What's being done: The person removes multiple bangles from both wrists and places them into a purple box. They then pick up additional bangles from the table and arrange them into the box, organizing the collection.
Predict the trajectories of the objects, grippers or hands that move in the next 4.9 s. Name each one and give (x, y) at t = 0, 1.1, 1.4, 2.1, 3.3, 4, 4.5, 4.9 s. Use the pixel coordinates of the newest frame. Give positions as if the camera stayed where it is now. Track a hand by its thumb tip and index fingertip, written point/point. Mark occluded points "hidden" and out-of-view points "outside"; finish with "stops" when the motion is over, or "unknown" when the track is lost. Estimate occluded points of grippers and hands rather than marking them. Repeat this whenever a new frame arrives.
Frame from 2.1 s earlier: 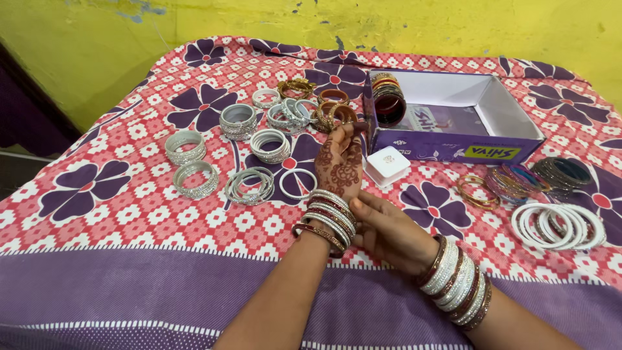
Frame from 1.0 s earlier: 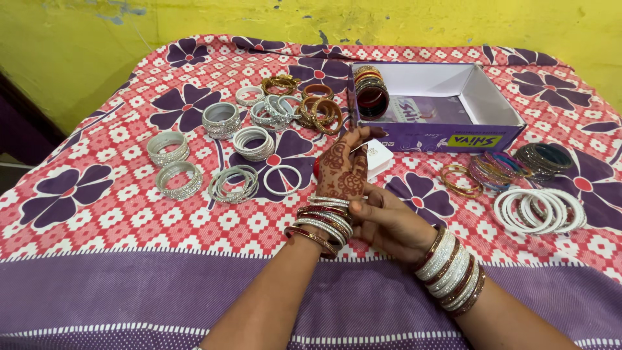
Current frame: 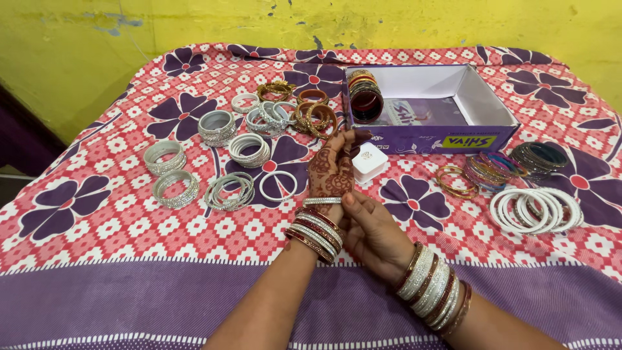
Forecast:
silver sparkly bangle: (324, 200) (342, 190) (343, 188) (352, 177) (400, 199) stops
maroon and gold bangle: (320, 215) (320, 215) (320, 215) (320, 215) (320, 215) (322, 197) (354, 172) (356, 172)
left hand: (347, 153)/(362, 132) (378, 163)/(395, 149) (383, 165)/(396, 147) (390, 172)/(376, 140) (312, 140)/(325, 126) (341, 136)/(339, 120) (383, 161)/(391, 141) (388, 166)/(397, 149)
right hand: (352, 196)/(330, 195) (374, 184)/(349, 180) (374, 182)/(349, 177) (381, 167)/(360, 167) (346, 208)/(338, 191) (352, 195)/(343, 178) (388, 168)/(354, 171) (391, 168)/(368, 168)

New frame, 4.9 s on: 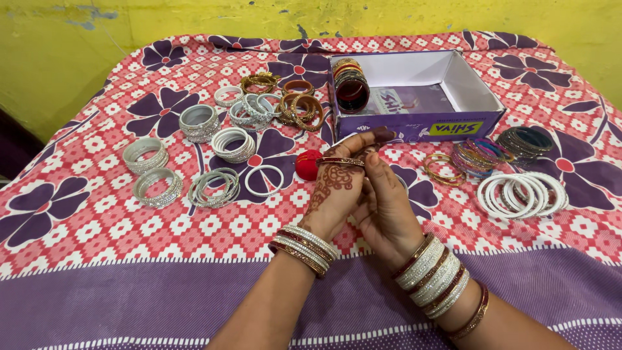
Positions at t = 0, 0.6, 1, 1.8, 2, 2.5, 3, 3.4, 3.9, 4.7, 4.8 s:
maroon and gold bangle: (341, 161) (341, 162) (362, 143) (331, 200) stops
silver sparkly bangle: (310, 236) (310, 236) (310, 236) (268, 223) (271, 224) (295, 192) (314, 184) (307, 187) (321, 178) (332, 170) (334, 167)
left hand: (374, 155)/(383, 136) (378, 150)/(391, 134) (338, 146)/(343, 136) (284, 129)/(297, 112) (291, 129)/(307, 112) (329, 134)/(332, 115) (332, 148)/(335, 121) (328, 134)/(331, 115) (346, 151)/(356, 130) (365, 158)/(378, 141) (368, 161)/(379, 145)
right hand: (376, 156)/(354, 157) (376, 156)/(363, 159) (393, 146)/(382, 147) (303, 227)/(294, 200) (302, 231)/(295, 212) (327, 197)/(314, 168) (350, 176)/(329, 159) (337, 184)/(325, 157) (352, 172)/(334, 163) (367, 164)/(338, 165) (367, 160)/(344, 162)

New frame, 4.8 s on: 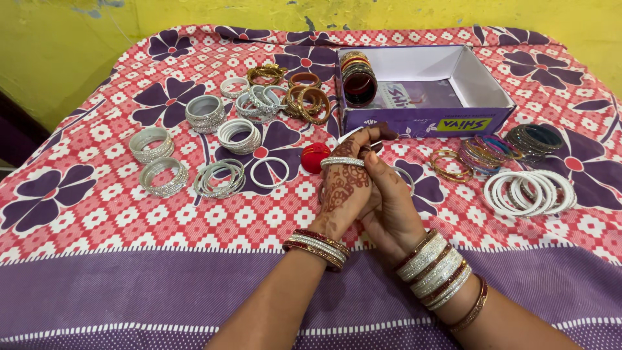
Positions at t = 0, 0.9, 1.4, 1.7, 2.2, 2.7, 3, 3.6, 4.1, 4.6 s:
silver sparkly bangle: (343, 161) (399, 161) (389, 175) stops
maroon and gold bangle: (322, 238) (322, 238) (322, 238) (322, 238) (276, 217) (313, 178) (309, 182) (335, 179) (342, 177) (347, 166)
left hand: (375, 157)/(387, 141) (345, 145)/(358, 131) (338, 136)/(348, 127) (317, 129)/(325, 118) (315, 123)/(319, 108) (347, 135)/(363, 113) (339, 120)/(345, 103) (366, 144)/(382, 128) (371, 150)/(380, 130) (376, 156)/(384, 135)
right hand: (375, 156)/(351, 157) (387, 167)/(395, 149) (381, 193)/(383, 153) (343, 193)/(336, 169) (306, 226)/(295, 205) (347, 175)/(330, 167) (351, 182)/(323, 168) (367, 173)/(335, 172) (376, 167)/(336, 167) (379, 160)/(347, 154)

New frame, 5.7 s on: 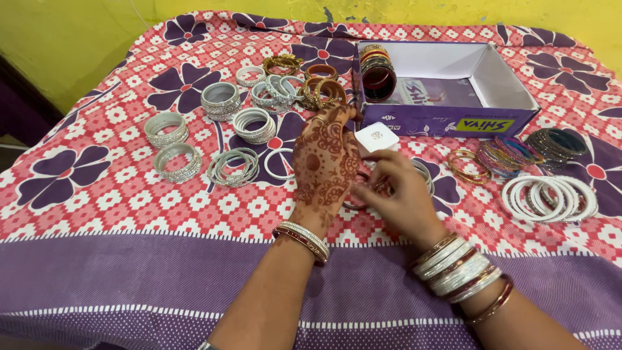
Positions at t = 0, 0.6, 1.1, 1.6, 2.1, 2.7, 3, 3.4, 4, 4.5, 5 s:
silver sparkly bangle: (305, 234) (305, 234) (291, 218) (337, 174) (347, 166) (358, 161) (365, 153) (373, 151) (419, 163) (414, 171) (421, 168)
left hand: (348, 131)/(350, 107) (330, 108)/(331, 94) (322, 106)/(326, 90) (353, 136)/(371, 99) (371, 128)/(391, 110) (391, 140)/(407, 124) (403, 141)/(418, 125) (396, 154)/(394, 126) (380, 146)/(395, 138) (364, 138)/(380, 127) (332, 108)/(338, 94)
right hand: (356, 189)/(377, 187) (329, 209)/(324, 183) (312, 231)/(300, 198) (370, 170)/(343, 171) (378, 164)/(364, 146) (387, 159)/(374, 145) (392, 153)/(376, 143) (404, 147)/(386, 147) (404, 163)/(427, 158) (398, 173)/(411, 158) (332, 228)/(305, 201)

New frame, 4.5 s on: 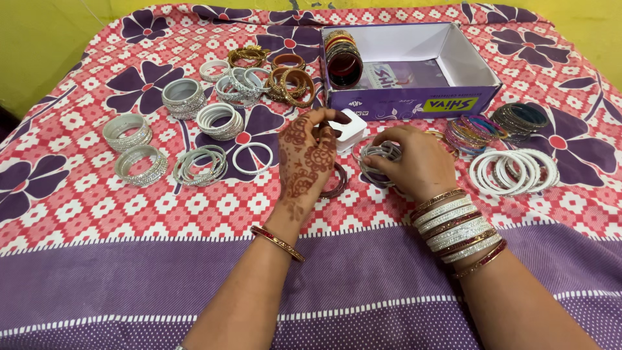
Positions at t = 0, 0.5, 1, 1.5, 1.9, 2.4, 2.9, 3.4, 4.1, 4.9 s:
maroon and gold bangle: (278, 243) (278, 243) (276, 197) (294, 167) (315, 152) (371, 116) (326, 180) (318, 170) stops
maroon and gold bangle: (437, 200) (437, 200) (437, 200) (437, 200) (437, 200) (437, 200) (437, 200) (437, 200) (463, 206) (421, 144)
left hand: (327, 128)/(343, 116) (295, 100)/(299, 85) (304, 102)/(305, 83) (306, 118)/(322, 96) (344, 122)/(358, 114) (362, 149)/(377, 133) (300, 119)/(316, 110) (401, 158)/(373, 99) (448, 210)/(445, 190) (403, 150)/(396, 147)
right hand: (367, 160)/(379, 145) (297, 221)/(274, 197) (293, 208)/(279, 176) (314, 178)/(306, 148) (345, 149)/(330, 143) (398, 117)/(388, 115) (320, 186)/(321, 171) (370, 134)/(369, 124) (399, 110)/(396, 98) (366, 145)/(340, 143)

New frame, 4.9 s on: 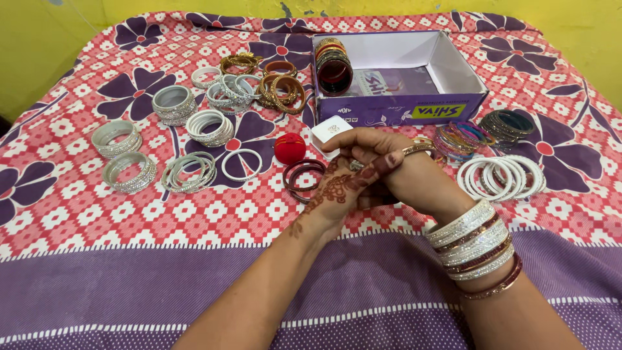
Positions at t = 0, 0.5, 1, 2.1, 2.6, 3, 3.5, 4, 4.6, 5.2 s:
maroon and gold bangle: (410, 151) (339, 103) (300, 161) (293, 179) stops
bunch of silver sparkly bangles: (461, 223) (461, 223) (461, 223) (459, 222) (434, 183) (421, 168) (406, 153) (393, 142) (354, 116) (421, 188)
left hand: (392, 157)/(386, 154) (324, 116)/(310, 103) (310, 187)/(295, 141) (440, 249)/(434, 227) (413, 200)/(410, 185) (398, 178)/(396, 166) (387, 163)/(374, 148) (373, 155)/(343, 133) (340, 136)/(340, 128) (332, 137)/(338, 128)
right hand: (355, 151)/(330, 150) (357, 144)/(342, 131) (356, 150)/(346, 145) (382, 122)/(376, 111) (371, 130)/(358, 124) (358, 138)/(344, 140) (352, 138)/(338, 137) (351, 151)/(334, 140) (340, 157)/(343, 139) (413, 204)/(442, 198)

